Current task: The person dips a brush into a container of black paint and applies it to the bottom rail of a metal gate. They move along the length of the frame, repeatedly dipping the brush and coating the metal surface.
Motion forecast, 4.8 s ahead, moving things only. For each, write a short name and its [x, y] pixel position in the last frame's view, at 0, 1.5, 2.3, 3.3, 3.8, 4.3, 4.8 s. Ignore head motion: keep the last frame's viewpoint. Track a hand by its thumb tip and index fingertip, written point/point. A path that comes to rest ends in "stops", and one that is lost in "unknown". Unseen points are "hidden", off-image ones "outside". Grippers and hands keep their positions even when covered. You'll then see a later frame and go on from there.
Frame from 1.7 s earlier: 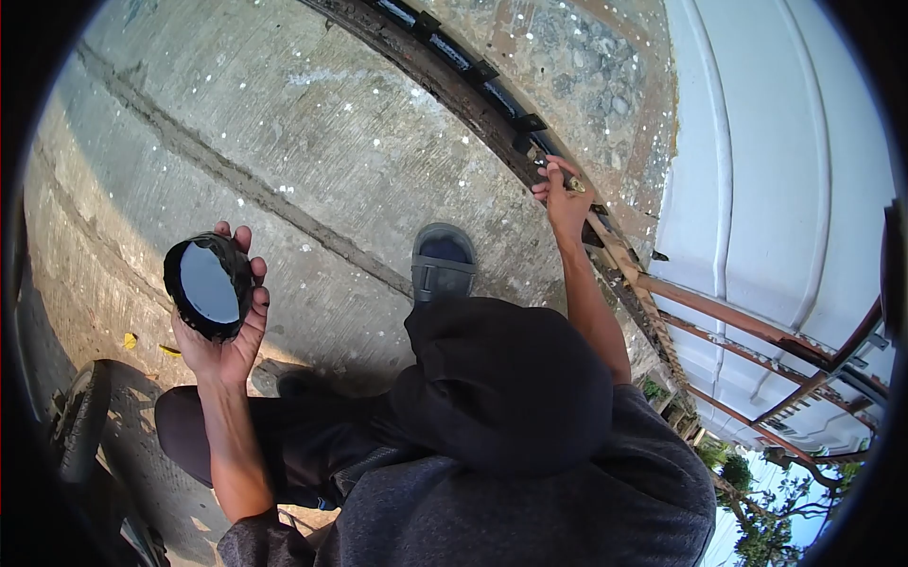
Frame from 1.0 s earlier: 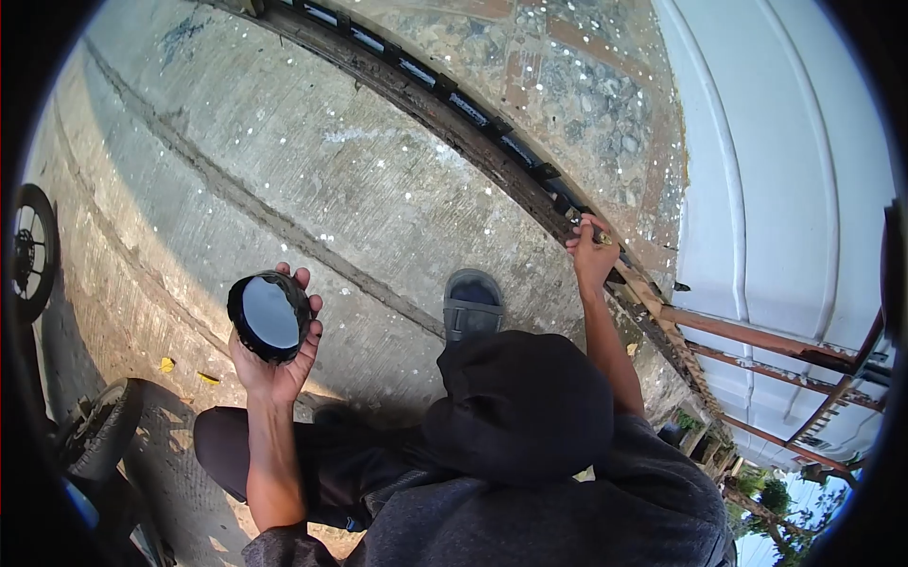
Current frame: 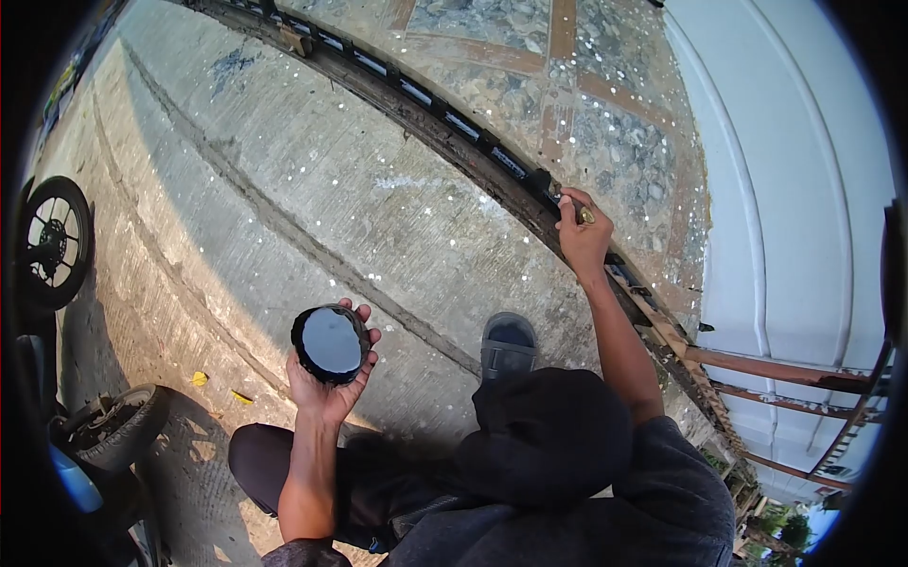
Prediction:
round container of black paint: [332, 343] [318, 368] [316, 362] [312, 360] [321, 357] [288, 386] [336, 358]
paintbrush with gold-tipped handle: [565, 200] [488, 166] [436, 151] [421, 156] [401, 188] [376, 113] [698, 409]
left hand: [303, 324]/[347, 301] [287, 346]/[326, 324] [287, 340]/[325, 320] [283, 337]/[319, 317] [281, 332]/[327, 315] [256, 369]/[290, 344] [309, 325]/[362, 319]
right hand: [565, 203]/[563, 198] [467, 181]/[466, 171] [430, 152]/[428, 143] [422, 166]/[426, 161] [402, 198]/[402, 186] [374, 133]/[377, 126] [698, 413]/[699, 403]

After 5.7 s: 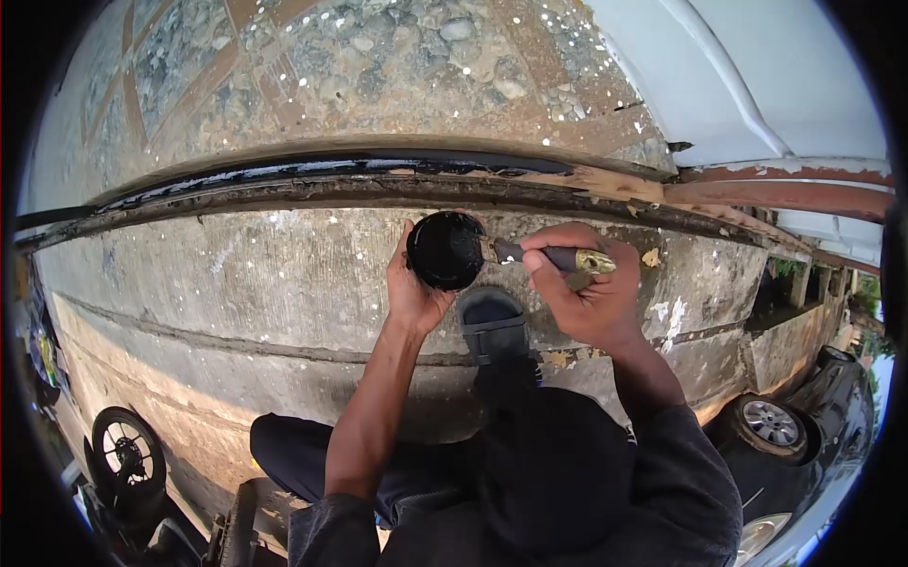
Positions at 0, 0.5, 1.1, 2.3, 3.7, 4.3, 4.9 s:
round container of black paint: [447, 251] [477, 253] [495, 227] [487, 260] [475, 297] [479, 290] [495, 283]
paintbrush with gold-tipped handle: [539, 257] [565, 264] [611, 189] [593, 145] [594, 157] [609, 149] [601, 142]
left hand: [410, 222]/[459, 213] [443, 236]/[482, 223] [468, 210]/[506, 199] [458, 226]/[505, 228] [446, 263]/[495, 261] [454, 259]/[498, 256] [470, 251]/[514, 251]
right hand: [530, 260]/[533, 248] [565, 268]/[566, 256] [656, 188]/[633, 180] [591, 133]/[602, 138] [599, 135]/[594, 143] [627, 140]/[624, 153] [615, 126]/[609, 132]

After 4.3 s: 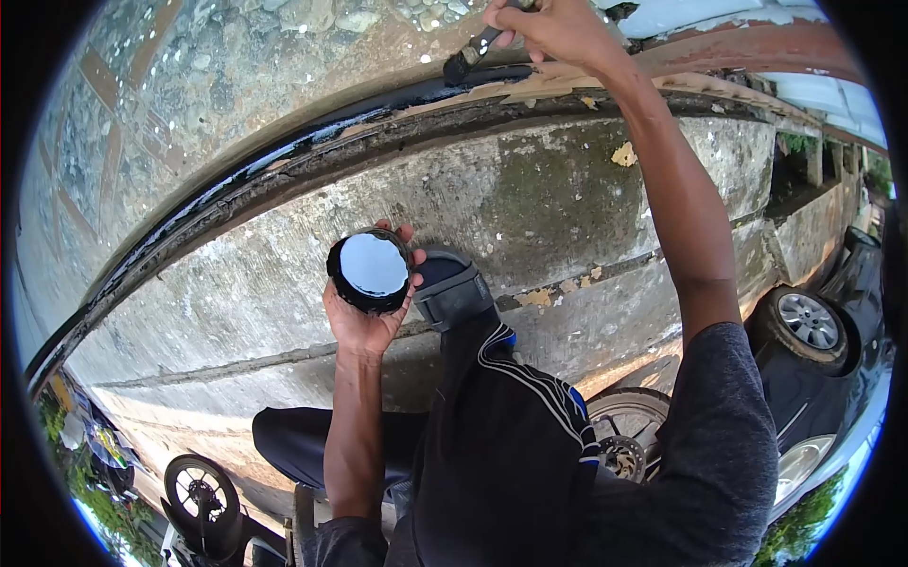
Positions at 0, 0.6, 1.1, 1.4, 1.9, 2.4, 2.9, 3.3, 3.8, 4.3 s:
round container of black paint: [372, 271] [387, 258] [391, 259] [365, 269] [342, 249] [310, 244] [312, 259] [327, 256] [330, 315] [322, 324]
paintbrush with gold-tipped handle: [488, 37] [482, 32] [457, 37] [415, 39] [363, 64] [375, 38] [435, 52] [384, 34] [400, 160] [423, 166]
left hand: [332, 247]/[385, 223] [344, 233]/[401, 211] [343, 233]/[406, 213] [328, 247]/[375, 220] [303, 224]/[356, 204] [272, 220]/[325, 200] [277, 227]/[328, 213] [290, 217]/[352, 209] [291, 274]/[350, 271] [282, 287]/[338, 278]
right hand: [506, 16]/[517, 34] [488, 5]/[492, 16] [465, 16]/[464, 25] [409, 23]/[414, 29] [366, 63]/[359, 65] [381, 36]/[379, 41] [437, 50]/[436, 53] [410, 24]/[410, 30] [430, 190]/[399, 170] [445, 198]/[407, 174]

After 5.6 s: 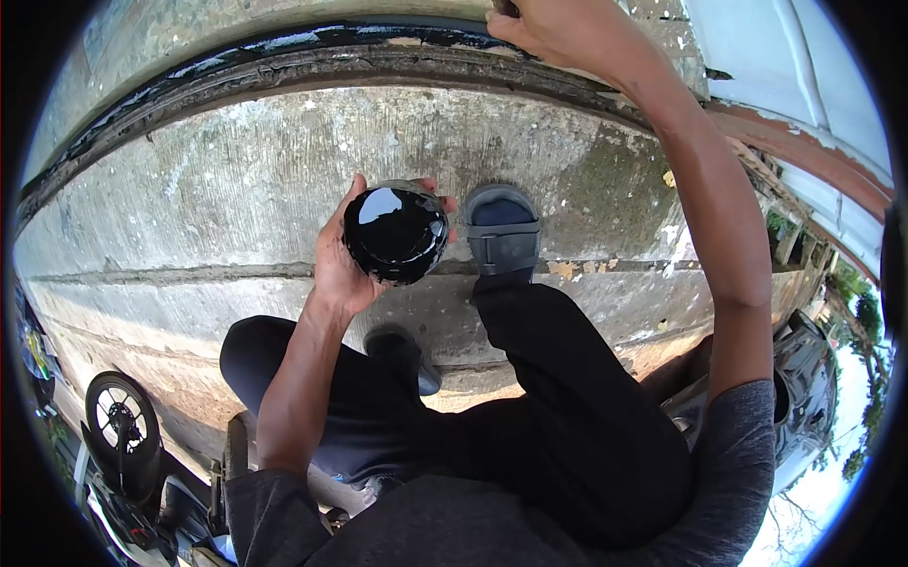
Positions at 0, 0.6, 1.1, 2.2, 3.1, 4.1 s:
round container of black paint: [396, 231] [397, 235] [396, 232] [423, 233] [389, 243] [356, 271]
paintbrush with gold-tipped handle: [504, 9] [505, 14] [641, 94] [530, 11] [500, 76] [483, 92]
left hand: [349, 175]/[430, 184] [350, 180]/[433, 188] [359, 177]/[432, 186] [375, 175]/[456, 184] [338, 188]/[419, 192] [309, 225]/[382, 225]
right hand: [516, 11]/[524, 13] [506, 15]/[520, 18] [644, 97]/[634, 85] [531, 11]/[526, 18] [488, 92]/[497, 70] [480, 101]/[478, 78]

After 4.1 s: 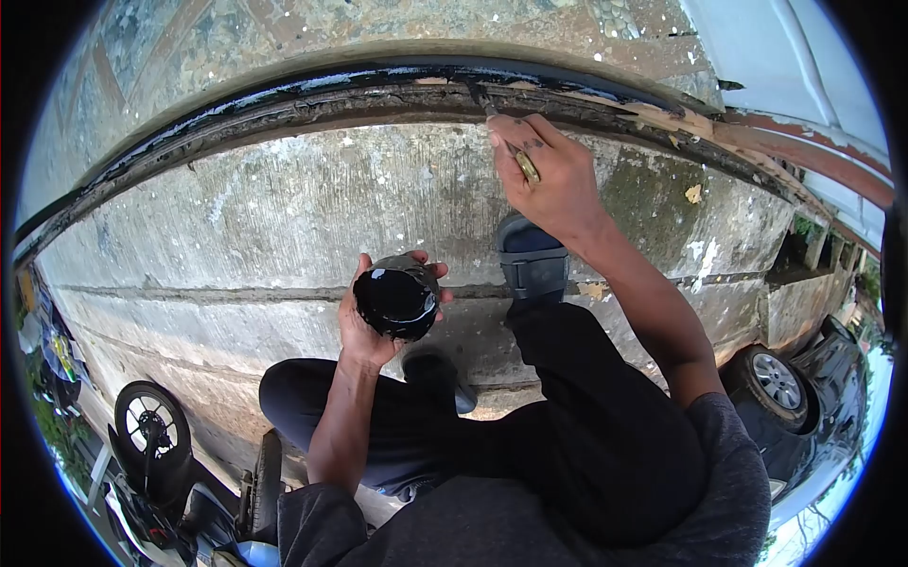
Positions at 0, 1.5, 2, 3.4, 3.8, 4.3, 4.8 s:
round container of black paint: [397, 296] [399, 304] [401, 294] [452, 232] [517, 189] [572, 177] [618, 159]
paintbrush with gold-tipped handle: [505, 133] [477, 19] [474, 14] [640, 243] [618, 225] [663, 240] [705, 207]
left hand: [353, 255]/[420, 255] [354, 262]/[416, 259] [356, 256]/[423, 252] [406, 190]/[474, 188] [472, 144]/[532, 147] [548, 142]/[590, 149] [598, 128]/[634, 141]
right hand: [503, 142]/[500, 121] outside outside [655, 253]/[658, 226] [612, 232]/[620, 215] [685, 262]/[675, 242] [738, 228]/[724, 214]

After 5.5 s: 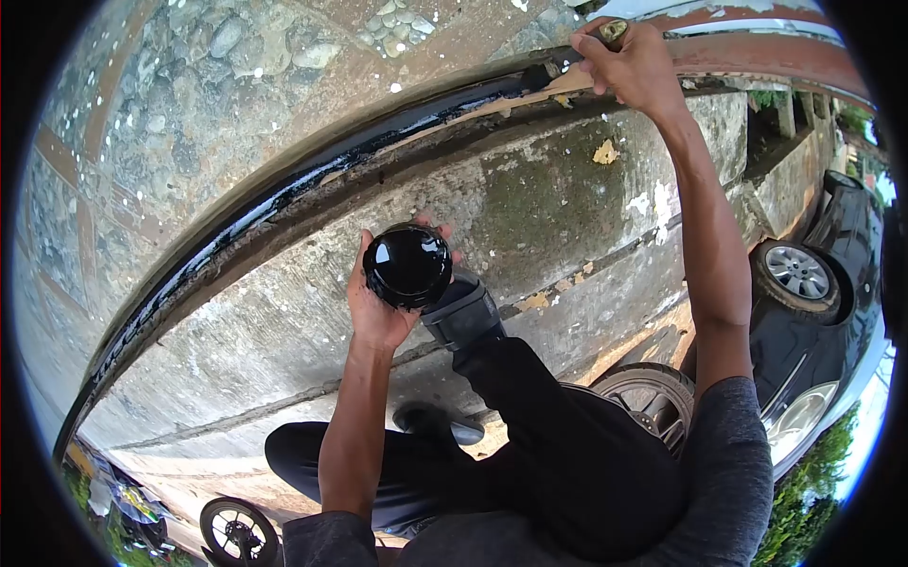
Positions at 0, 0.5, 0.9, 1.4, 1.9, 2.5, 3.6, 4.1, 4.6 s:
round container of black paint: [409, 265] [410, 291] [407, 306] [385, 337] [387, 347] [365, 387] [350, 403] [348, 406] [343, 406]
paintbrush with gold-tipped handle: [576, 54] [535, 23] [496, 55] [551, 42] [524, 44] [443, 54] [291, 214] [298, 199] [216, 226]
left hand: [359, 233]/[424, 219] [361, 260]/[426, 248] [359, 271]/[421, 261] [339, 305]/[399, 292] [344, 316]/[402, 304] [321, 360]/[372, 348] [307, 381]/[354, 369] [305, 381]/[352, 371] [301, 383]/[343, 370]
right hand: [573, 38]/[579, 41] [531, 31]/[547, 31] [506, 24]/[509, 43] [557, 28]/[561, 34] [529, 59]/[526, 65] [434, 44]/[422, 28] [292, 221]/[295, 203] [299, 194]/[297, 181] [215, 237]/[218, 215]

